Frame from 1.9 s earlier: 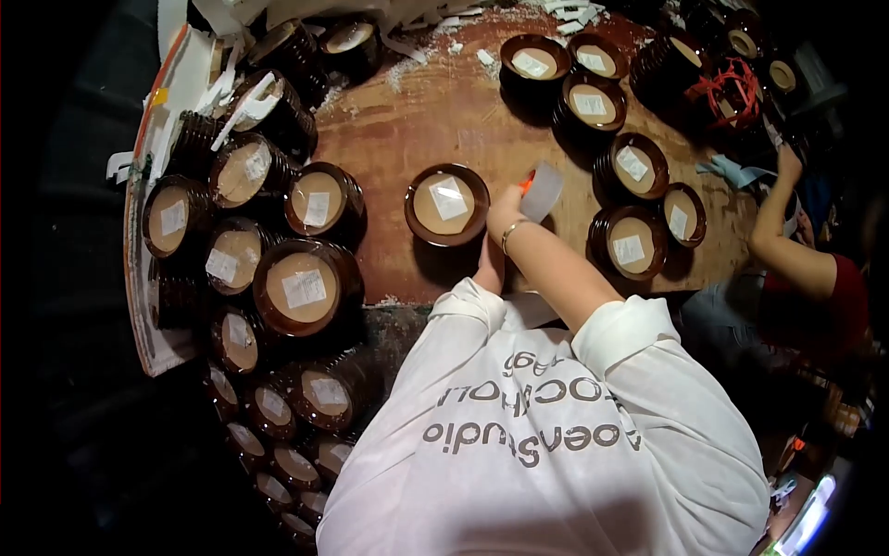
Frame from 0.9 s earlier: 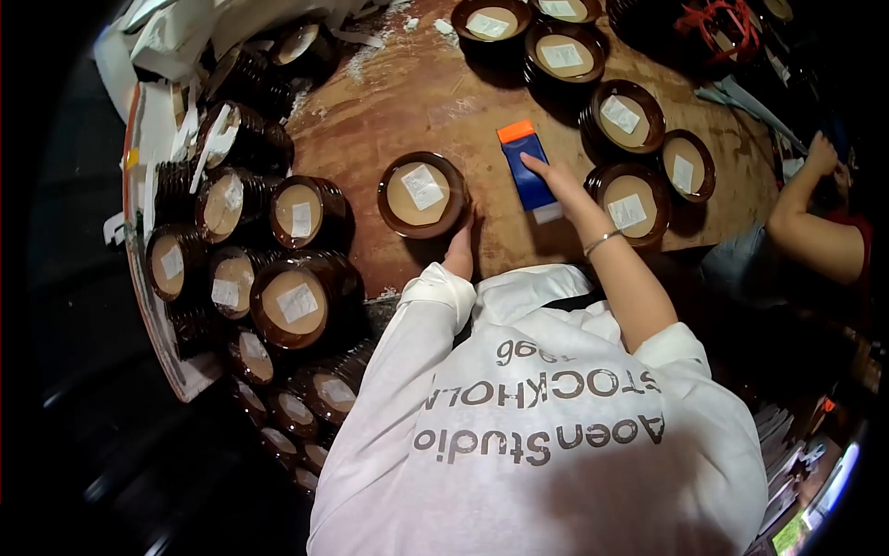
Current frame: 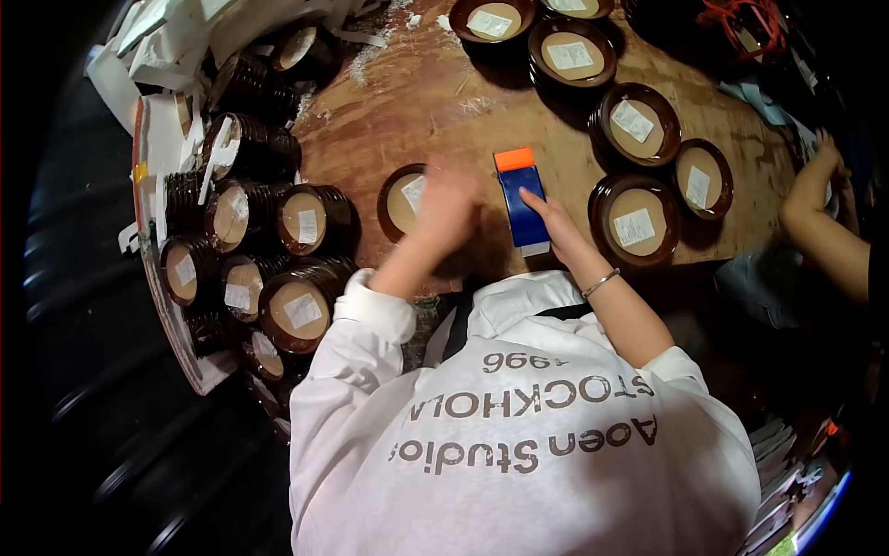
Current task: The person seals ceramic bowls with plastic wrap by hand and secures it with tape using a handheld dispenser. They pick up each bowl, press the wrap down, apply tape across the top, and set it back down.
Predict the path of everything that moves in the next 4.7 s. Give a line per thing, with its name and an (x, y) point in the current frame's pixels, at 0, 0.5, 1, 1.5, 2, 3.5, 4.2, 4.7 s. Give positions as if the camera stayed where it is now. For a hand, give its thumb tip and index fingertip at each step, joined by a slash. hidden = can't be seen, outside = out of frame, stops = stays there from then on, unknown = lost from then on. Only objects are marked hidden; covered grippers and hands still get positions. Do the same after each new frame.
blue and orange tape dispenser: (522, 199) (528, 197) (495, 182) (467, 202) (441, 243) (342, 187) (325, 197) (355, 179)
stack of brown ceramic bowls: (407, 200) (423, 207) stops
left hand: (476, 209)/(476, 173) (405, 178)/(407, 183) (404, 233)/(425, 221) (442, 216)/(403, 183) (352, 248)/(361, 217) (358, 235)/(367, 235) (419, 218)/(423, 217) (387, 215)/(400, 210)
right hand: (524, 189)/(515, 204) (531, 187)/(521, 201) (502, 171)/(494, 182) (478, 203)/(472, 212) (454, 281)/(442, 238) (325, 216)/(364, 155) (308, 213)/(339, 166) (342, 194)/(375, 149)

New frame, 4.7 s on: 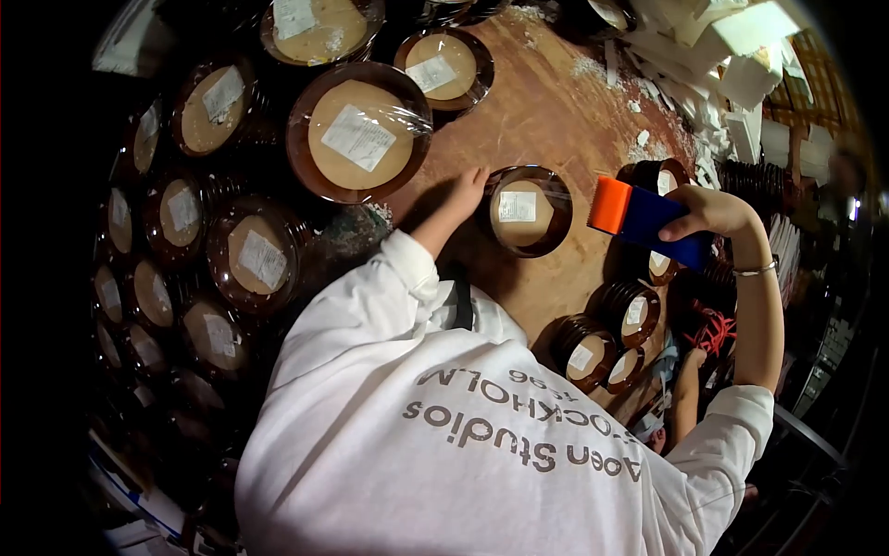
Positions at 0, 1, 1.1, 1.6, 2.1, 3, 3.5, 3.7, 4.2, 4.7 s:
blue and orange tape dispenser: (645, 220) (625, 249) (623, 254) (626, 294) (591, 273) (566, 248) (546, 270) (546, 268) (537, 237) (538, 240)
stack of brown ceramic bowls: (528, 210) (534, 215) (536, 216) (547, 220) (551, 217) (577, 188) (580, 193) (588, 185) (552, 159) (604, 182)
left hand: (489, 169)/(489, 174) (513, 254)/(542, 226) (514, 251)/(542, 226) (512, 257)/(545, 234) (529, 255)/(543, 234) (560, 179)/(558, 147) (568, 174)/(562, 146) (582, 152)/(572, 141) (537, 110)/(499, 97) (550, 121)/(593, 128)
right hand: (666, 244)/(663, 228) (631, 260)/(629, 250) (630, 259)/(619, 258) (626, 301)/(626, 305) (592, 273)/(584, 275) (588, 239)/(568, 247) (566, 268)/(545, 272) (566, 267)/(547, 266) (560, 237)/(542, 238) (562, 236)/(544, 237)

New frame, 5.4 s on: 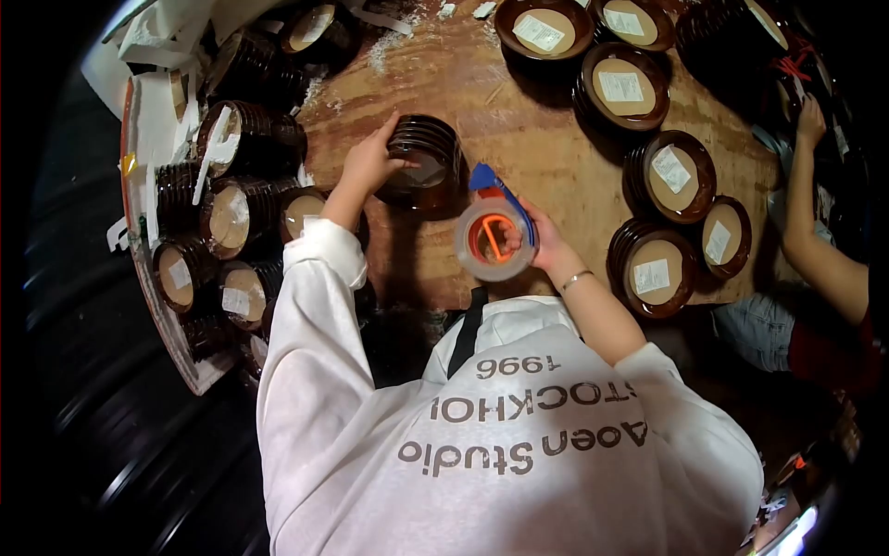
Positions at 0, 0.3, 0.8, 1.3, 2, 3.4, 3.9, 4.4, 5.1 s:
blue and orange tape dispenser: (495, 225) (465, 236) (442, 201) (447, 188) (472, 198) (526, 193) (529, 173) stops
stack of brown ceramic bowls: (421, 161) (413, 154) (391, 148) (377, 152) hidden (397, 135) (370, 140) (305, 151) (308, 149)
left hand: (410, 166)/(398, 112) (396, 155)/(374, 158) (367, 164)/(350, 170) (405, 193)/(380, 133) unknown
right hand: (523, 198)/(501, 214) (474, 216)/(460, 239) (429, 200)/(440, 213) (439, 191)/(451, 204) (438, 182)/(447, 193) (468, 165)/(490, 146) (387, 120)/(388, 132) (312, 129)/(318, 147) (445, 100)/(448, 120)

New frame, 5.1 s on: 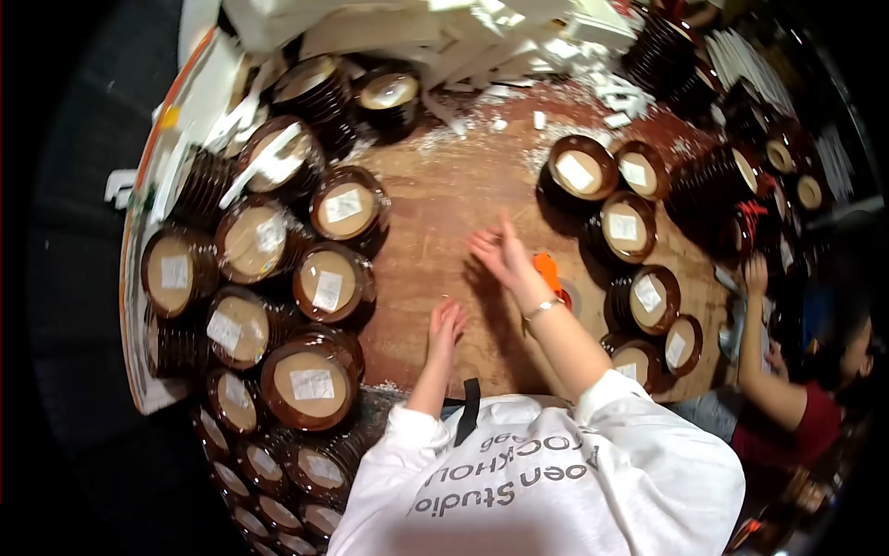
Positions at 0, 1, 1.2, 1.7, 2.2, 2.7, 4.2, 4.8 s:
blue and orange tape dispenser: (553, 285) (553, 285) (553, 285) (553, 285) (549, 298) (566, 304) (511, 423) (509, 426)
stack of brown ceramic bowls: (579, 174) (564, 174) (518, 190) (468, 335) stops
left hand: (453, 307)/(450, 300) (547, 167)/(548, 170) (495, 199)/(493, 193) (455, 356)/(454, 344) (435, 327)/(433, 317) (466, 384)/(442, 351) (491, 442)/(493, 429) (478, 414)/(471, 412)
right hand: (507, 211)/(487, 227) (566, 195)/(559, 199) (534, 207)/(529, 208) (490, 331)/(487, 317) (524, 314)/(547, 304) (575, 311)/(562, 302) (525, 457)/(512, 424) (527, 468)/(517, 429)

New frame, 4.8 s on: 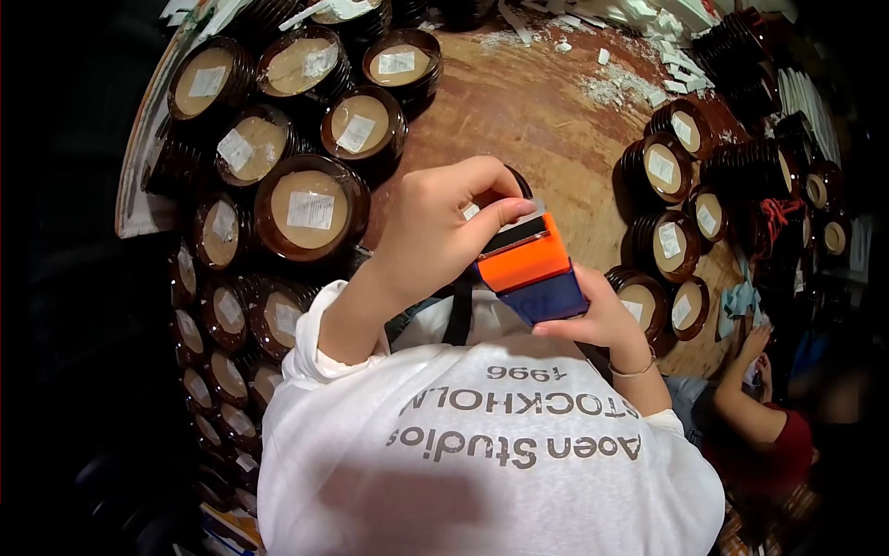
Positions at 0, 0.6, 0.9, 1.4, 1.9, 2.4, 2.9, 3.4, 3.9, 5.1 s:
blue and orange tape dispenser: (532, 267) (712, 305) (787, 254) (558, 113) (584, 111) (602, 130) (622, 154) (622, 201) (614, 217) (569, 308)
stack of brown ceramic bowls: (508, 183) (508, 183) (508, 183) (508, 183) (508, 183) (508, 183) (414, 212) (512, 211) (574, 220) (502, 239)
left hand: (515, 207)/(507, 204) (181, 128)/(185, 117) (392, 158)/(398, 164) (412, 194)/(412, 201) (455, 204)/(454, 208) (431, 200)/(444, 207) (436, 210)/(433, 205) (492, 238)/(496, 220) (488, 243)/(500, 221) (455, 233)/(476, 226)
right hand: (537, 333)/(537, 281) (737, 360)/(711, 304) (811, 310)/(797, 243) (570, 139)/(584, 116) (597, 125)/(605, 108) (618, 142)/(620, 122) (651, 176)/(642, 150) (637, 212)/(638, 206) (624, 230)/(621, 228) (554, 298)/(571, 309)

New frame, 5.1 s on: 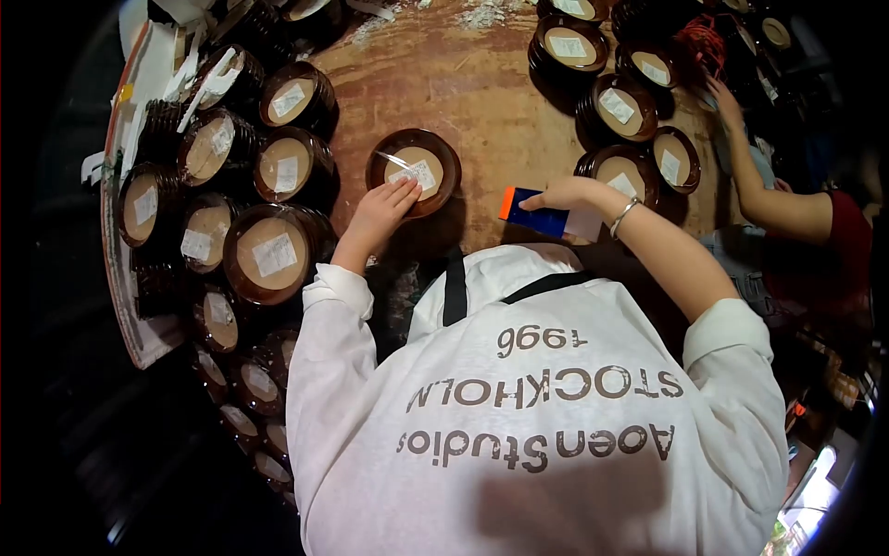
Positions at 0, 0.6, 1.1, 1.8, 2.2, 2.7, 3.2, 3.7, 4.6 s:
blue and orange tape dispenser: (547, 214) (497, 221) (514, 206) (494, 184) (474, 153) (458, 88) (426, 157) (437, 205) (519, 155)
stack of brown ceramic bowls: (413, 174) (414, 173) (414, 176) (417, 173) (415, 176) (451, 167) (440, 167) (407, 170) (407, 170)
left hand: (406, 206)/(420, 189) (461, 219)/(473, 193) (450, 222)/(464, 200) (394, 142)/(370, 132) (364, 156)/(387, 169) (419, 207)/(441, 191) (417, 202)/(437, 185) (331, 217)/(356, 207) (320, 203)/(331, 221)
right hand: (525, 211)/(551, 215) (466, 203)/(479, 212) (495, 192)/(501, 210) (498, 172)/(480, 188) (476, 142)/(465, 158) (462, 94)/(462, 98) (442, 192)/(432, 160) (465, 250)/(439, 216) (553, 163)/(541, 159)

